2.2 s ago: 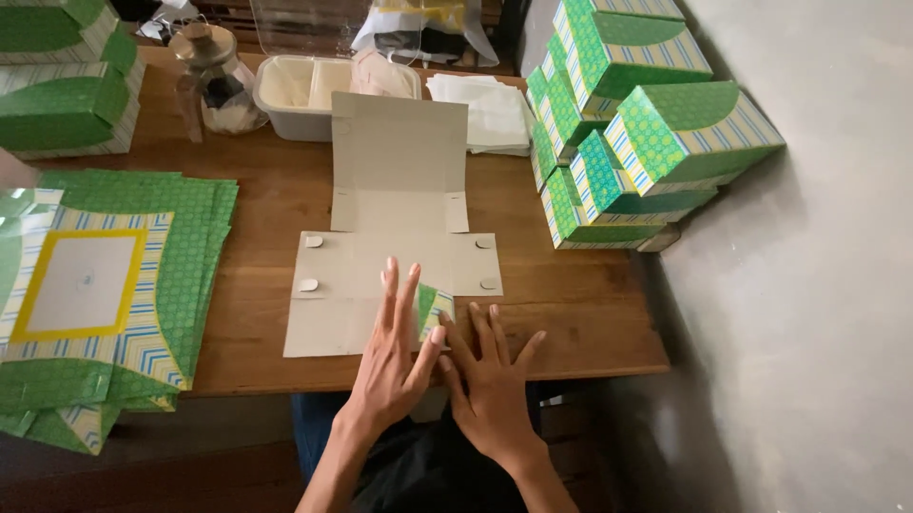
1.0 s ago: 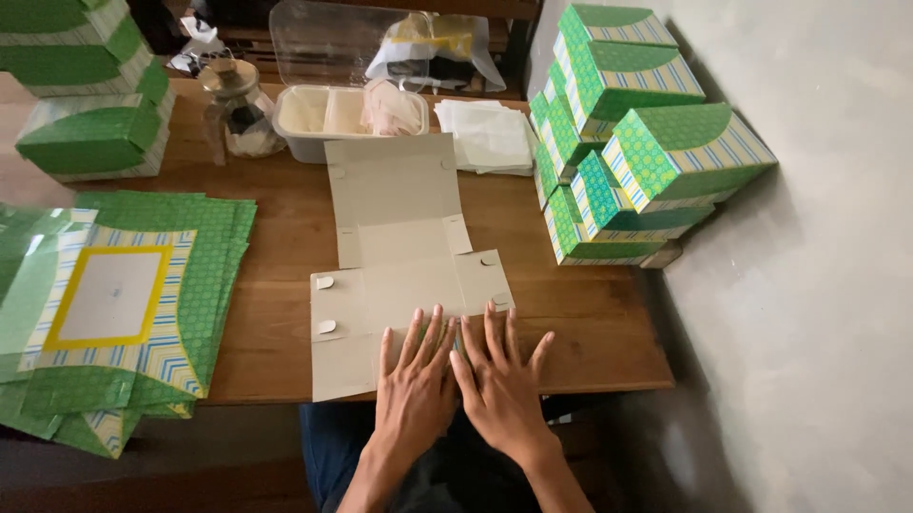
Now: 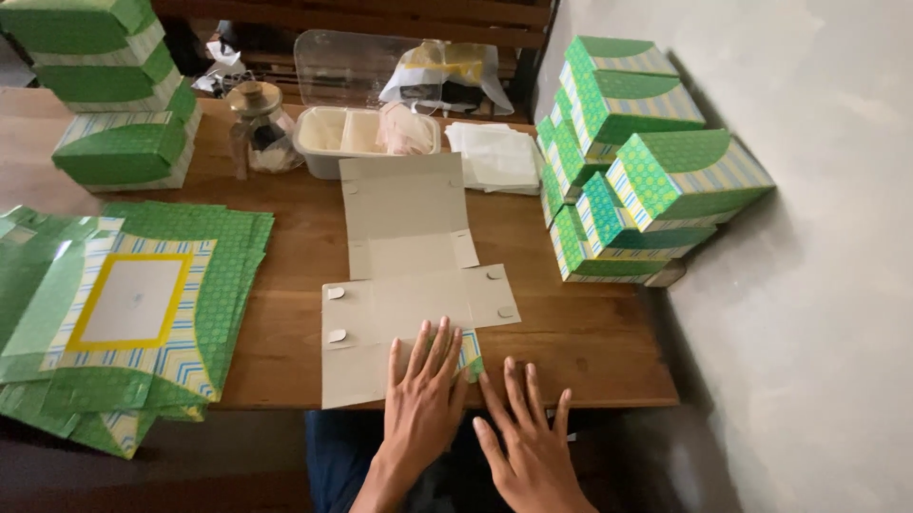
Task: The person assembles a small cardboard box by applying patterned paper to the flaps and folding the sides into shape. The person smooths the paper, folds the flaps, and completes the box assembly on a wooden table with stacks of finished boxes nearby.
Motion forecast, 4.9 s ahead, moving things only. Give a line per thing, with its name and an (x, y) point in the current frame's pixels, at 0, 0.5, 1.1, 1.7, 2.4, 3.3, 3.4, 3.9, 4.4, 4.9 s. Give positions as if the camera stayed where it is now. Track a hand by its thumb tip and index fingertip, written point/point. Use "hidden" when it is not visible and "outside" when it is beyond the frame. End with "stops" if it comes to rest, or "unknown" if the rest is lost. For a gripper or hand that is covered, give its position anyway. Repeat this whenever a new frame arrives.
right hand: (476, 423)/(480, 374) (466, 366)/(466, 329) (466, 392)/(469, 346) (470, 396)/(470, 355) (459, 369)/(463, 325) (463, 386)/(466, 343) (461, 370)/(463, 330) (458, 359)/(460, 317) (476, 414)/(480, 366) (462, 363)/(463, 327)

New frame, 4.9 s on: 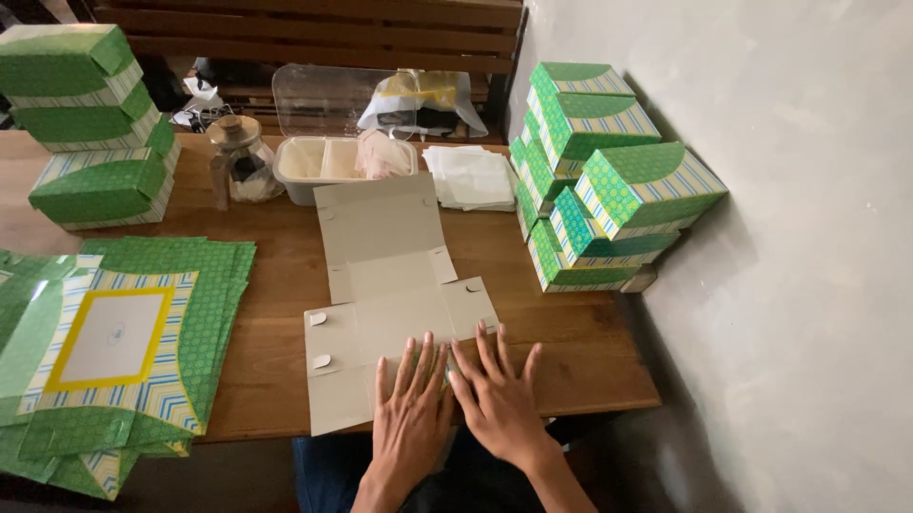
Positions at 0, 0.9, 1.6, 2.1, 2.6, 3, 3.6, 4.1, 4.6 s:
left hand: (452, 389)/(445, 344) (364, 430)/(313, 398) (333, 437)/(306, 397) (339, 442)/(310, 394) (333, 438)/(324, 406) (382, 437)/(339, 384) (407, 435)/(371, 385) (392, 404)/(369, 361) (373, 398)/(374, 377)
right hand: (450, 377)/(449, 341) (410, 382)/(422, 332) (410, 378)/(421, 331) (409, 378)/(421, 331) (410, 379)/(419, 332) (412, 378)/(420, 334) (402, 386)/(399, 349) stops

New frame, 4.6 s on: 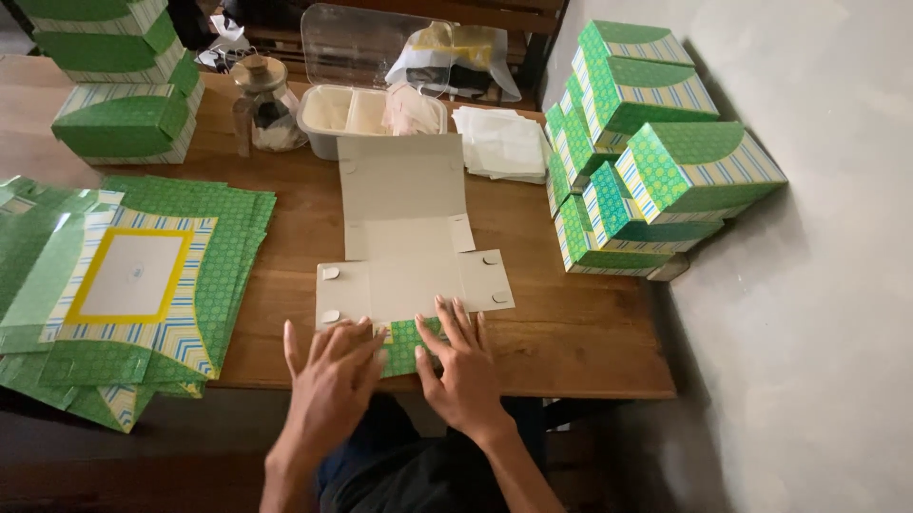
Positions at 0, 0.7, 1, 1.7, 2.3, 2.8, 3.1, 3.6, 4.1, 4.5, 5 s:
left hand: (384, 358)/(386, 338) (388, 370)/(382, 315) (383, 347)/(379, 305) (381, 357)/(379, 305) (393, 381)/(379, 304) (385, 346)/(373, 292) (369, 333)/(371, 295) (412, 418)/(380, 365) (398, 381)/(380, 335) (403, 366)/(376, 317) (419, 413)/(386, 360)

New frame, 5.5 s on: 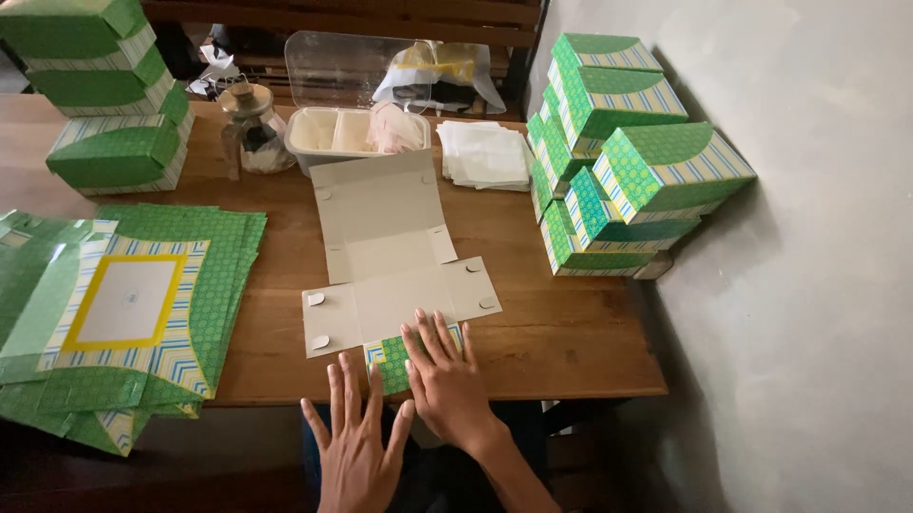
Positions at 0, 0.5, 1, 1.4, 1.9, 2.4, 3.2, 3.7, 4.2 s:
unfolded cardboard box with green patterned outside: (397, 275) (400, 273) (400, 272) (400, 272) (394, 275) (396, 275) (396, 274) (407, 285) (412, 289)
left hand: (409, 410)/(377, 363) (401, 394)/(372, 351) (403, 396)/(369, 348) (407, 424)/(370, 377) (398, 374)/(359, 329) (410, 394)/(372, 344) (399, 387)/(374, 341) (377, 410)/(385, 341) (363, 404)/(352, 355)
right hand: (408, 364)/(402, 324) (408, 363)/(403, 325) (409, 362)/(406, 321) (407, 363)/(404, 322) (405, 366)/(401, 325) (409, 362)/(405, 321) (408, 363)/(404, 325) (455, 362)/(423, 328) (497, 361)/(502, 339)

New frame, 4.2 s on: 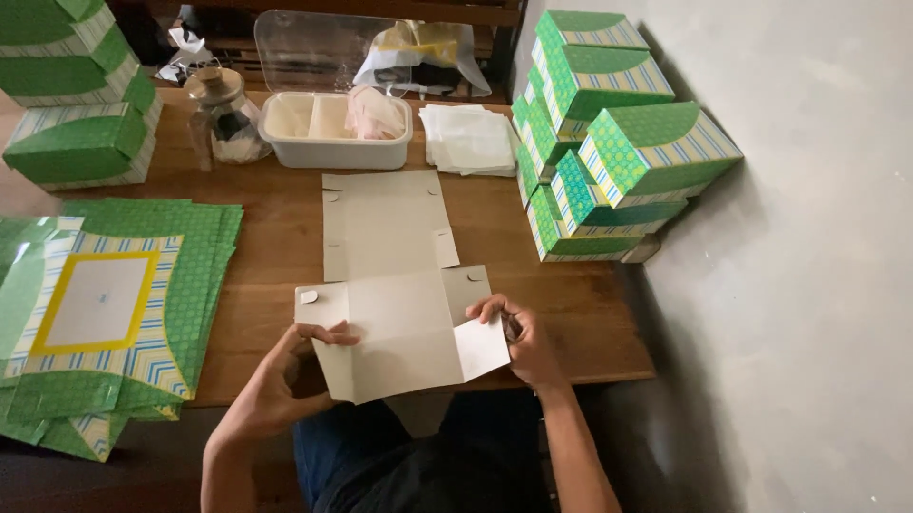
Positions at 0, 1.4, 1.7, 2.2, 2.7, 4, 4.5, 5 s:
left hand: (345, 397)/(332, 348) (360, 335)/(313, 295) (432, 357)/(442, 325) (436, 365)/(414, 302) (441, 367)/(422, 316) stops
right hand: (481, 348)/(486, 326) (477, 319)/(485, 318) (474, 319)/(481, 321) (437, 354)/(428, 316) (448, 367)/(438, 331) (440, 375)/(438, 335) (442, 353)/(436, 326) (426, 322)/(427, 297)

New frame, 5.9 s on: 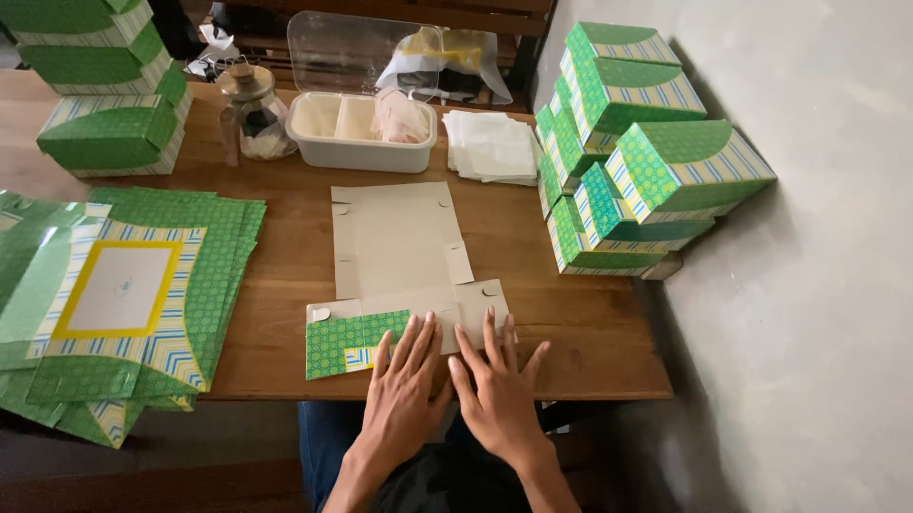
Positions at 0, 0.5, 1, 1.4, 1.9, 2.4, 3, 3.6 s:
left hand: (449, 375)/(441, 325) (389, 368)/(391, 308) (377, 369)/(352, 324) (365, 344)/(333, 289) (420, 391)/(406, 341) (363, 352)/(367, 317) (367, 355)/(335, 314) (362, 320)/(329, 281)
right hand: (452, 362)/(454, 327) (397, 324)/(417, 287) (389, 340)/(412, 297) (389, 337)/(413, 295) (410, 327)/(418, 289) (403, 337)/(401, 304) stops

